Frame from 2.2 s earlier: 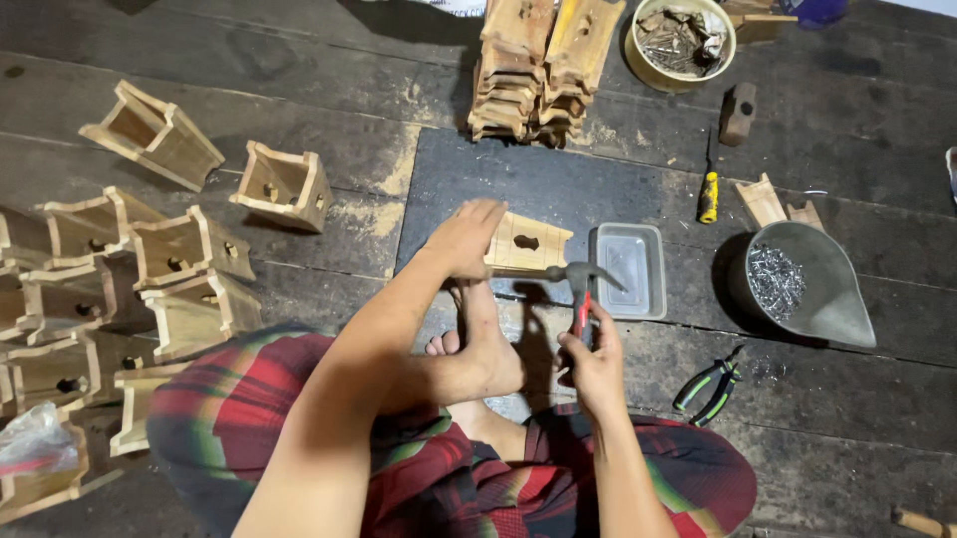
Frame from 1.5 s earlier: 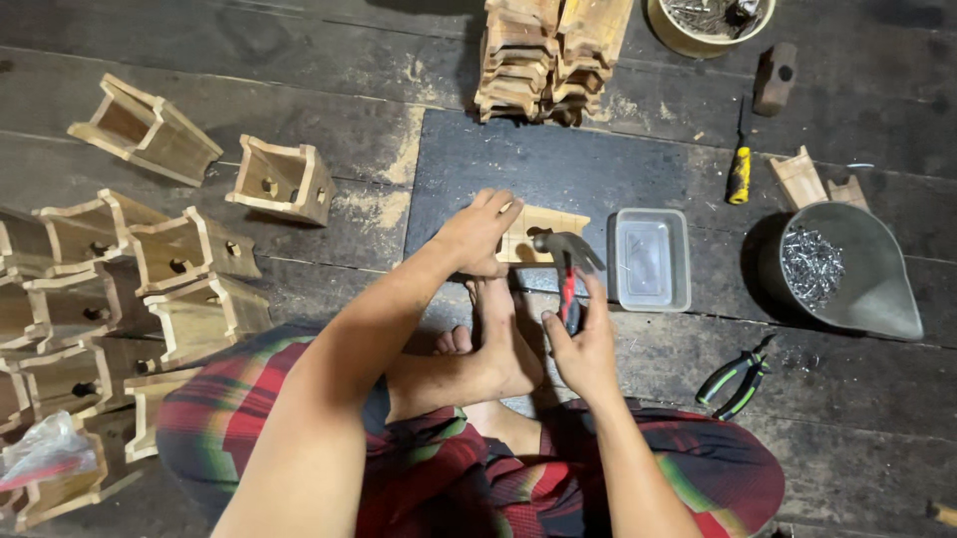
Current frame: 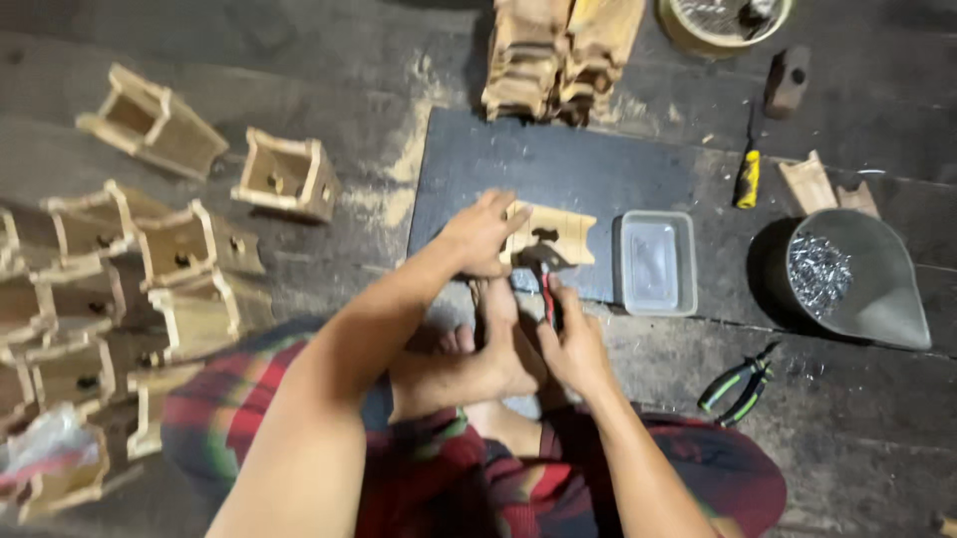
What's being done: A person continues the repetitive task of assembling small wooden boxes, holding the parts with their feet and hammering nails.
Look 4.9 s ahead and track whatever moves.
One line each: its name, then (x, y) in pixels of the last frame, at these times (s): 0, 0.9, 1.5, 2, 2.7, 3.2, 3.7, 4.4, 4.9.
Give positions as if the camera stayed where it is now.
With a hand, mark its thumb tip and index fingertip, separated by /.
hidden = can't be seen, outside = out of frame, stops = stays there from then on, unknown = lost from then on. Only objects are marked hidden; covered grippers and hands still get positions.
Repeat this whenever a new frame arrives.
claw hammer with red and black handle: (546, 284) (581, 285) (551, 290) (544, 295) (557, 293) (562, 294) (565, 288) (557, 282) (583, 359)
left hand: (510, 273)/(530, 210) (508, 269)/(528, 213) (513, 273)/(533, 216) (510, 275)/(528, 221) (511, 273)/(532, 219) (510, 270)/(530, 219) (513, 265)/(534, 210) (510, 272)/(532, 217) (523, 251)/(498, 182)
right hand: (536, 321)/(544, 275) (563, 315)/(584, 291) (541, 323)/(553, 293) (535, 330)/(546, 297) (545, 324)/(555, 289) (550, 323)/(561, 300) (552, 318)/(565, 298) (543, 316)/(554, 292) (579, 377)/(584, 363)

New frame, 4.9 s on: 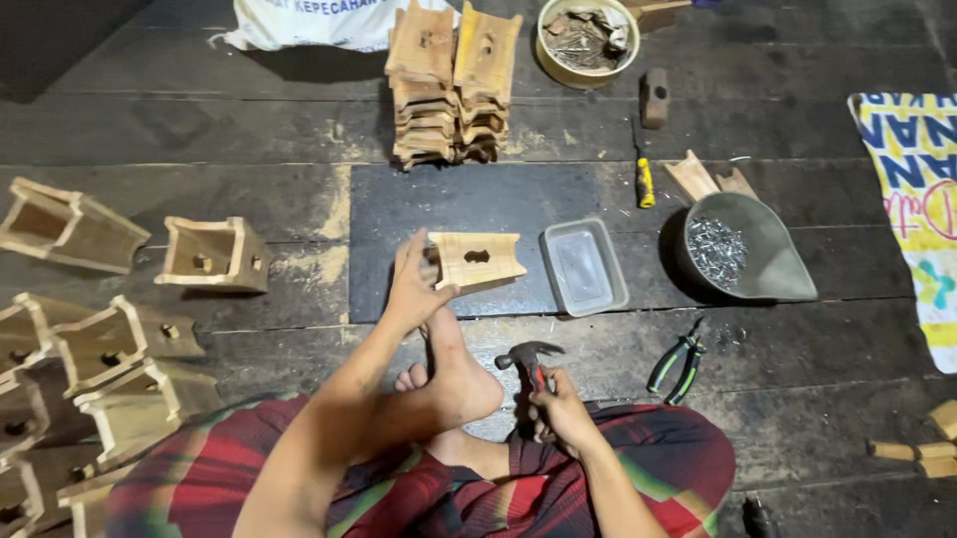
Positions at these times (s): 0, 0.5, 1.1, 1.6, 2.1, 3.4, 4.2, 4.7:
small tapered wooden box with cut-out holes: (476, 260) (467, 259) (472, 255) (459, 271) (461, 282) (494, 286) (485, 289) (481, 289)
left hand: (458, 288)/(424, 230) (453, 245)/(456, 217) (491, 286)/(501, 214) (464, 305)/(486, 244) (480, 314)/(482, 272) (454, 274)/(470, 258) (457, 268)/(458, 264) (458, 266)/(462, 260)
right hand: (534, 397)/(536, 383) (595, 302)/(591, 284) (575, 269)/(576, 259) (607, 303)/(611, 287) (547, 300)/(549, 293) (539, 288)/(541, 282) (496, 263)/(500, 262) (479, 263)/(483, 263)

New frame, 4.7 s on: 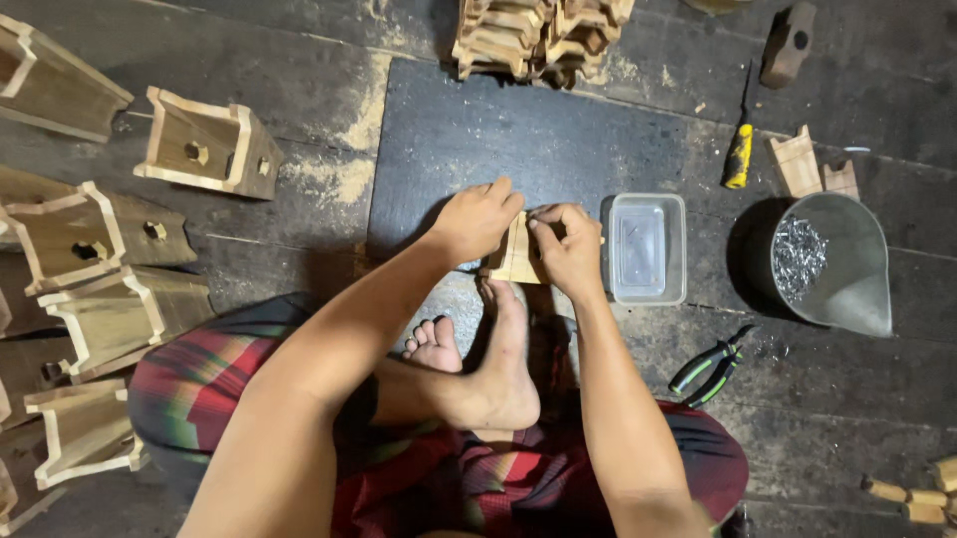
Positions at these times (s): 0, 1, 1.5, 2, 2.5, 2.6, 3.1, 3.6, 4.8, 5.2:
claw hammer with red and black handle: hidden hidden hidden hidden hidden hidden hidden (564, 353) (566, 246) (583, 257)
small tapered wooden box with cut-out holes: (526, 250) (530, 251) (528, 250) (527, 250) (526, 250) (526, 250) (537, 248) (557, 240) (552, 240) (547, 239)
right hand: (532, 221)/(538, 222) (534, 220)/(540, 221) (534, 222)/(541, 226) (533, 223)/(539, 228) (534, 221)/(539, 227) (533, 222)/(539, 228) (531, 219)/(541, 196) (553, 372)/(559, 366) (551, 274)/(560, 233) (571, 282)/(589, 248)

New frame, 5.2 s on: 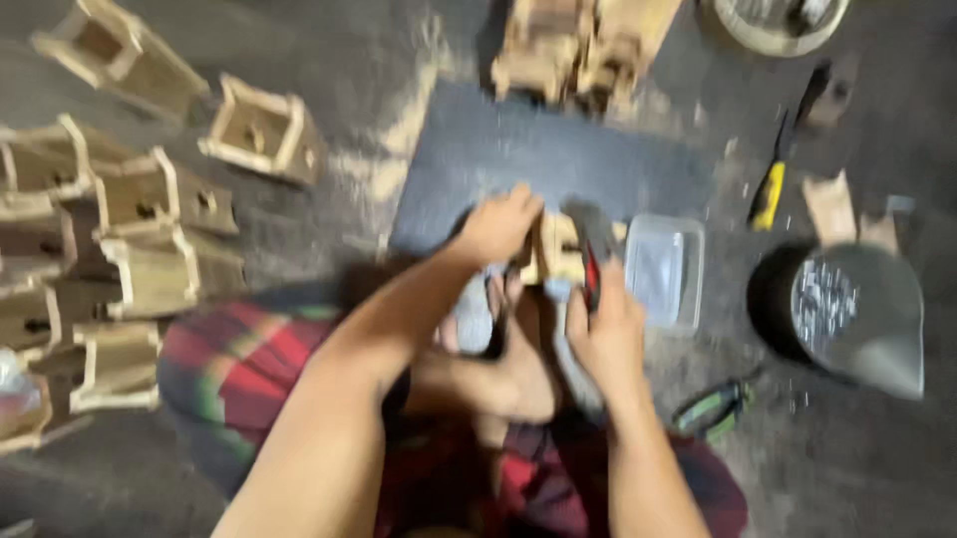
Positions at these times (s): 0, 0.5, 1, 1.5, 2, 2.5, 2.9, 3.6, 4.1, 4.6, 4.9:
claw hammer with red and black handle: (589, 263) (583, 250) (590, 233) (592, 245) (596, 248) (619, 274) (633, 381) (646, 413) (637, 421) (634, 344) (606, 288)
small tapered wooden box with cut-out holes: (562, 250) (565, 255) (565, 244) (561, 239) (564, 245) (572, 243) (576, 242) (552, 192) (551, 200) (541, 217) (543, 224)
left hand: (525, 219)/(532, 212) (524, 232)/(534, 216) (524, 219)/(532, 211) (527, 212)/(534, 203) (548, 198)/(539, 192) (536, 221)/(535, 214) (530, 219)/(543, 207) (617, 221)/(591, 174) (532, 237)/(557, 156) (555, 261)/(565, 191) (542, 260)/(563, 190)
right hand: (577, 288)/(597, 256) (577, 286)/(580, 236) (582, 277)/(586, 231) (580, 279)/(592, 250) (577, 274)/(600, 233) (599, 302)/(622, 269) (607, 409)/(646, 378) (611, 432)/(654, 410) (608, 442)/(649, 419) (602, 374)/(644, 330) (591, 325)/(613, 284)

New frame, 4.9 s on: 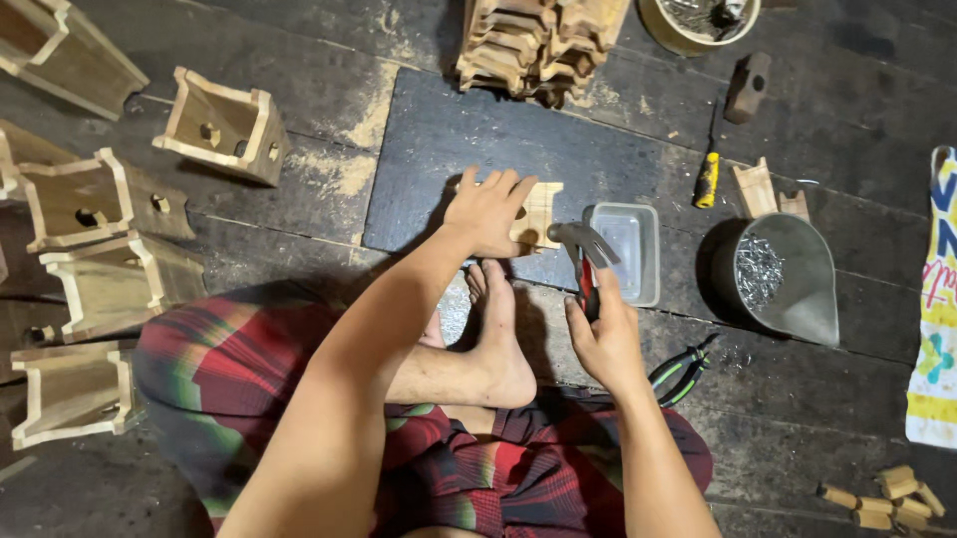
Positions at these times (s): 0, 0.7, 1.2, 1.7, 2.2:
right hand: (572, 305)/(589, 264) (561, 302)/(562, 263) (563, 301)/(570, 257) stops

